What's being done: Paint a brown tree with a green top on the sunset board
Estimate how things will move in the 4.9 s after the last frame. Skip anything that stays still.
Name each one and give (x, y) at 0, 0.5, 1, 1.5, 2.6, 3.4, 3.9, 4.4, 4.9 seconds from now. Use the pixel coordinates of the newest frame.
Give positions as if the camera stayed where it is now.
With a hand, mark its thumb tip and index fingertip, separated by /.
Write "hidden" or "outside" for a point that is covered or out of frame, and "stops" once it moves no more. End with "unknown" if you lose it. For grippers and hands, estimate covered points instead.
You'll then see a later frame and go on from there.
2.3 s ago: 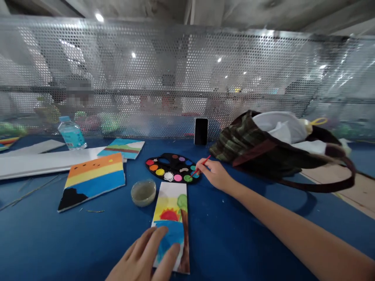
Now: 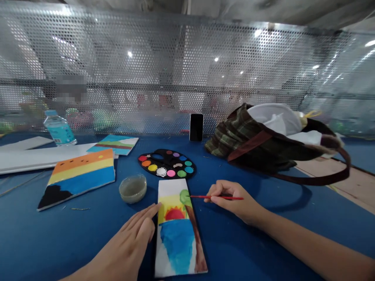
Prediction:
red paintbrush: (216, 197) (212, 199) (210, 198) (210, 198) (208, 196) (209, 195) (212, 196) (213, 196) (214, 201)
left hand: (159, 272)/(158, 216) (161, 278)/(159, 229) (159, 273)/(156, 233) (160, 270)/(158, 224) (160, 275)/(157, 228) (160, 273)/(157, 223) stops
right hand: (210, 196)/(216, 199) (208, 199)/(211, 201) (208, 199)/(209, 201) (207, 197)/(209, 200) (205, 196)/(207, 197) (207, 196)/(209, 198) (209, 194)/(211, 197) (211, 196)/(214, 199) (213, 198)/(216, 201)

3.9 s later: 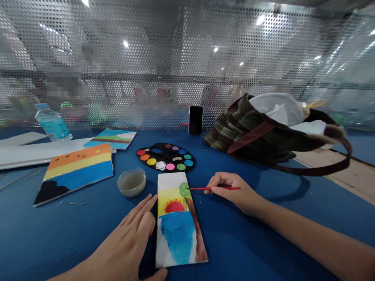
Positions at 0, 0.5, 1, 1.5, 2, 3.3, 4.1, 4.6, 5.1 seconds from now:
left hand: (162, 267)/(156, 218) (160, 264)/(157, 218) (162, 261)/(158, 217) (162, 260)/(159, 218) (161, 262)/(158, 222) (161, 260)/(159, 219) (159, 259)/(157, 219) (160, 263)/(158, 222) (162, 266)/(157, 222)
right hand: (210, 187)/(212, 190) (211, 189)/(215, 192) (214, 190)/(217, 193) (215, 191)/(219, 194) (213, 187)/(218, 190) (210, 191)/(212, 194) (210, 191)/(212, 193) (213, 192)/(217, 195) (217, 191)/(221, 195)

